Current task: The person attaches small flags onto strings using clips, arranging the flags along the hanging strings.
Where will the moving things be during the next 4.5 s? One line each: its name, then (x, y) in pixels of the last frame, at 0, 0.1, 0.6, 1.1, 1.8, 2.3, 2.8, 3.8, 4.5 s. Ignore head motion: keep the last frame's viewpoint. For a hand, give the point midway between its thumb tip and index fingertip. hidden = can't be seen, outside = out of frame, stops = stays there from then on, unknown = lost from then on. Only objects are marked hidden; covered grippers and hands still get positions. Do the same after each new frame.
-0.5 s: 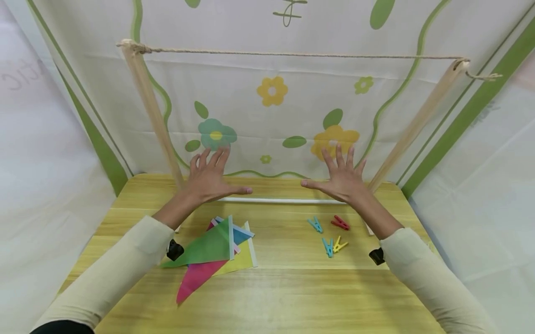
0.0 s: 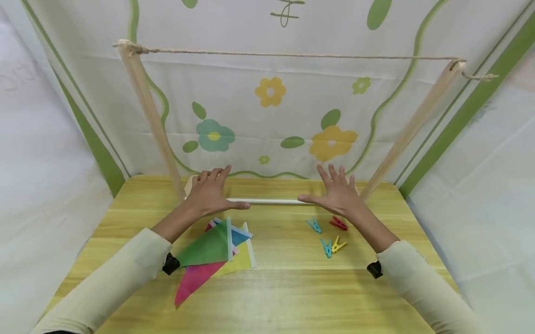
green pennant flag: (210, 248) (210, 248) (210, 248) (210, 248) (210, 248) (207, 248) (207, 245) (214, 229) (213, 202)
blue clothespin: (314, 225) (314, 225) (314, 225) (314, 225) (314, 225) (314, 225) (321, 228) (318, 218) (318, 201)
left hand: (238, 185) (237, 188) (236, 204) (235, 213) (230, 221) (228, 223) (224, 225) (216, 208) (207, 179)
right hand: (311, 180) (310, 183) (307, 197) (306, 209) (308, 216) (306, 222) (307, 221) (313, 210) (315, 193)

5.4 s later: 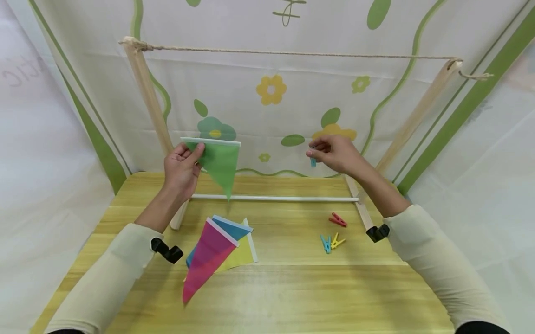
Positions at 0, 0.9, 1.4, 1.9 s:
green pennant flag: (220, 161) (217, 139) (214, 129) (210, 120)
blue clothespin: (313, 160) (298, 131) (288, 118) (281, 108)
left hand: (199, 141) (195, 115) (189, 103) (185, 94)
right hand: (309, 149) (293, 121) (283, 109) (274, 99)

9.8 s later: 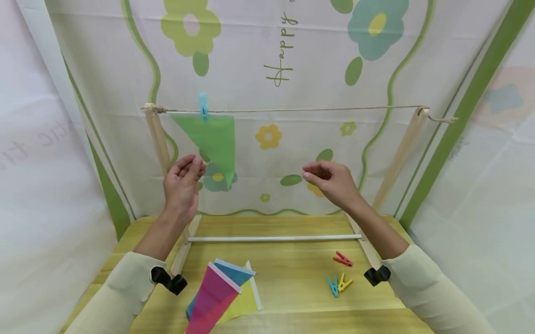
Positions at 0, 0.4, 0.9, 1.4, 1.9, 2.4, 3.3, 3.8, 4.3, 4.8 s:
red clothespin: (343, 260) (343, 260) (343, 260) (343, 260) (339, 258) (339, 254) (337, 255) (336, 252) stops
left hand: (194, 157) (195, 165) (197, 173) (209, 199) (217, 218) (222, 243) (224, 274) (220, 278) (219, 278) (220, 269)
right hand: (304, 174) (314, 195) (325, 222) (333, 249) (338, 257) (339, 261) (335, 261) (332, 260) stops

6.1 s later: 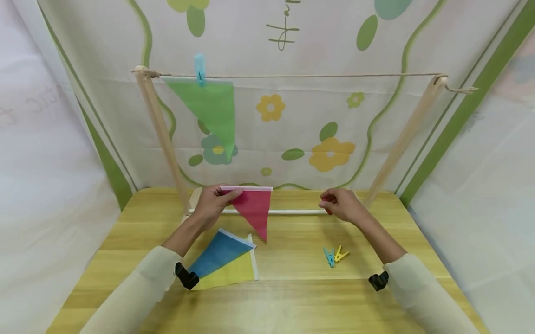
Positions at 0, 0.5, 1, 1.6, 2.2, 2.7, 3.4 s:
pink pennant flag: (255, 206) (260, 194) (266, 181) (269, 170) (269, 159) (269, 149) (269, 136)
red clothespin: (327, 205) (320, 182) (319, 166) (319, 153) (317, 143) (315, 132) (313, 120)
left hand: (241, 190) (245, 177) (249, 162) (252, 149) (250, 136) (252, 124) (250, 108)
right hand: (322, 201) (315, 177) (314, 160) (314, 146) (312, 136) (310, 125) (308, 112)

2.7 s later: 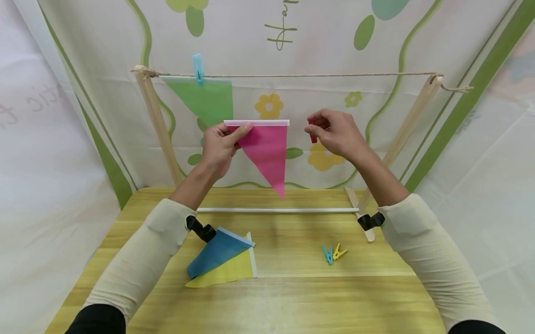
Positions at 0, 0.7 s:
pink pennant flag: (267, 148) (267, 134)
red clothespin: (313, 131) (311, 119)
left hand: (250, 123) (249, 108)
right hand: (308, 125) (306, 111)

